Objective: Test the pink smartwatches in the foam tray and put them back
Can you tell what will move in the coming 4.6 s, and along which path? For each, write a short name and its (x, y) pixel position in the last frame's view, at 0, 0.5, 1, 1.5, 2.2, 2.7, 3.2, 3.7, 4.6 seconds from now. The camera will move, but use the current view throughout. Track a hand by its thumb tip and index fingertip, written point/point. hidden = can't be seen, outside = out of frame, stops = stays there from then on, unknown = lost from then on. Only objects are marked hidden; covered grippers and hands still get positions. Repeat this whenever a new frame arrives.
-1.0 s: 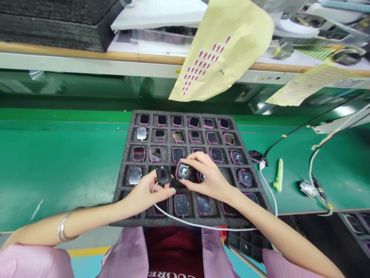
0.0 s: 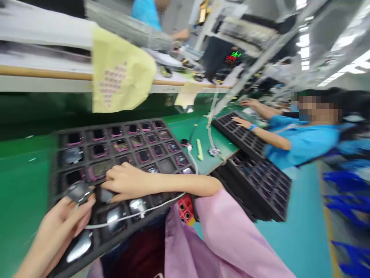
black charging dock with white cable: (86, 186) (76, 187) (82, 202) hidden hidden hidden (66, 201) (53, 238) (61, 229)
black smartwatch: (105, 194) (101, 183) (90, 194) (92, 197) (99, 199) (98, 201) (105, 177) (103, 182) (100, 190)
pink smartwatch with yellow battery: (68, 202) (68, 202) (68, 202) (68, 202) (68, 202) (68, 202) (69, 205) (71, 208) (74, 220)
right hand: (110, 201)/(106, 188) (104, 190)/(92, 179) (98, 197)/(77, 191) (100, 206)/(82, 190) (102, 206)/(88, 193) (101, 209)/(87, 195) (105, 191)/(95, 176) (73, 219)/(79, 199) (78, 237)/(80, 209)

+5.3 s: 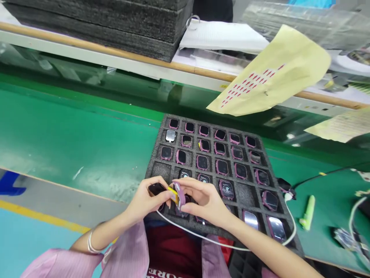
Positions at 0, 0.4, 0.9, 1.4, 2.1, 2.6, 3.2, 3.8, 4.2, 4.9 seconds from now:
black charging dock with white cable: (156, 188) (159, 194) (164, 188) (166, 181) (160, 191) (161, 203) (166, 201) (177, 185) hidden hidden
pink smartwatch with yellow battery: (179, 196) (176, 212) (180, 189) (187, 179) (185, 195) (184, 213) (184, 216) (199, 185) (180, 191) (178, 195)
left hand: (174, 192)/(168, 193) (178, 213)/(164, 194) (180, 200)/(169, 189) (176, 191)/(178, 181) (180, 196)/(177, 191) (180, 214)/(174, 202) (187, 219)/(171, 198) (184, 196)/(186, 188) (187, 203)/(187, 191) (185, 200)/(184, 197)
right hand: (181, 210)/(175, 182) (180, 231)/(167, 199) (189, 187)/(177, 184) (194, 180)/(183, 171) (190, 207)/(180, 182) (194, 236)/(178, 199) (191, 233)/(176, 200) (200, 194)/(195, 172) (185, 201)/(174, 185) (181, 203)/(173, 189)

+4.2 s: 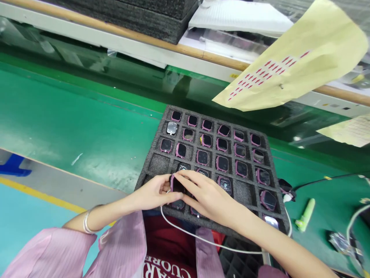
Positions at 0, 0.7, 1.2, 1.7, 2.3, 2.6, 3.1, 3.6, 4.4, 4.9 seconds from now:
black charging dock with white cable: hidden hidden hidden hidden (160, 214) (133, 197) (136, 197) hidden hidden hidden
pink smartwatch with yellow battery: (177, 184) (176, 187) (175, 188) (176, 189) (161, 166) (162, 163) stops
pink smartwatch: (154, 194) (154, 194) (154, 194) (154, 194) (154, 194) (148, 190) (148, 191) (145, 209) (151, 197) (153, 196)
left hand: (184, 196)/(185, 184) (182, 193)/(181, 190) (181, 193)/(182, 189) (183, 206)/(184, 186) (162, 227)/(166, 218) (137, 207)/(142, 200) (141, 210)/(145, 198) (158, 218)/(162, 197) (160, 199)/(161, 197) (159, 200)/(161, 195)
right hand: (182, 193)/(172, 177) (178, 196)/(171, 181) (176, 198)/(171, 179) (177, 198)/(172, 180) (160, 176)/(157, 161) (150, 198)/(157, 187) (153, 194)/(157, 185) (154, 214)/(149, 196) (159, 202)/(149, 186) (156, 205)/(150, 187)

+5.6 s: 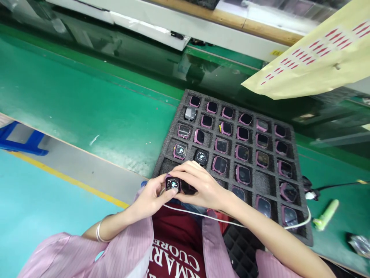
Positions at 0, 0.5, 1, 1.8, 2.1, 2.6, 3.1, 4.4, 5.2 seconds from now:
black charging dock with white cable: hidden hidden hidden (169, 201) (180, 179) hidden hidden hidden (203, 189)
pink smartwatch: (172, 184) (173, 185) (172, 185) (171, 174) stops
pink smartwatch: hidden hidden hidden (198, 182) (197, 183) (197, 191) (199, 189) (197, 190) hidden
left hand: (178, 188)/(180, 181) (179, 190)/(179, 181) (177, 191)/(179, 179) (173, 210)/(178, 209) (188, 188)/(187, 187) (206, 207)/(206, 187) (207, 191)/(203, 188) (203, 197)/(201, 187) (213, 206)/(210, 192)
right hand: (174, 192)/(169, 176) (175, 192)/(169, 176) (174, 193)/(168, 176) (191, 184)/(192, 176) (195, 189)/(198, 181) (198, 198)/(194, 181) (199, 198)/(202, 180) (200, 203)/(200, 183) (211, 197)/(215, 186)

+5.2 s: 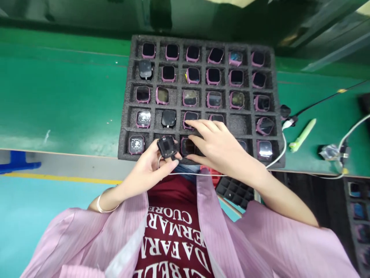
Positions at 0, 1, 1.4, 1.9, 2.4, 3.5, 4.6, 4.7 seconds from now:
black charging dock with white cable: (167, 147) hidden hidden hidden hidden (202, 155) hidden hidden
pink smartwatch: (188, 147) (195, 152) (193, 149) (190, 150) (190, 152) hidden (189, 147) (189, 147)
pink smartwatch: hidden hidden hidden hidden hidden (234, 159) (229, 151) (229, 150)
left hand: (178, 160)/(176, 147) (209, 158)/(202, 153) (205, 151)/(202, 147) (202, 148)/(199, 146) (198, 150)/(197, 147) (217, 171)/(204, 156) (231, 156)/(224, 148) (230, 156)/(224, 148)
right hand: (187, 152)/(189, 141) (201, 158)/(196, 145) (198, 154)/(197, 139) (194, 156)/(194, 138) (196, 159)/(196, 137) (221, 161)/(222, 151) (216, 159)/(215, 144) (215, 160)/(216, 144)

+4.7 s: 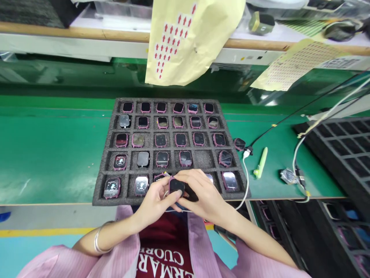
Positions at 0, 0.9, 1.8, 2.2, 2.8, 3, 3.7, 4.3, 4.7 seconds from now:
black charging dock with white cable: hidden hidden hidden (176, 189) (201, 189) hidden hidden hidden hidden
pink smartwatch: (177, 188) (179, 186) (182, 188) (195, 180) (195, 180) (195, 180) (195, 180) hidden hidden
pink smartwatch: (209, 178) (209, 178) (209, 178) (211, 183) (216, 193) (197, 193) (199, 187) (198, 190) (198, 190)
left hand: (185, 191)/(184, 183) (183, 191)/(182, 185) (184, 194)/(183, 186) (188, 205)/(183, 192) (214, 218)/(207, 193) (210, 198)/(204, 188) (207, 192)/(204, 186) (206, 191)/(202, 190) (206, 192)/(206, 186)
right hand: (177, 195)/(175, 180) (177, 198)/(175, 179) (179, 202)/(179, 180) (197, 195)/(194, 174) (218, 206)/(215, 181) (201, 201)/(194, 182) (205, 193)/(198, 176) (199, 196)/(197, 180) (199, 200)/(198, 180)

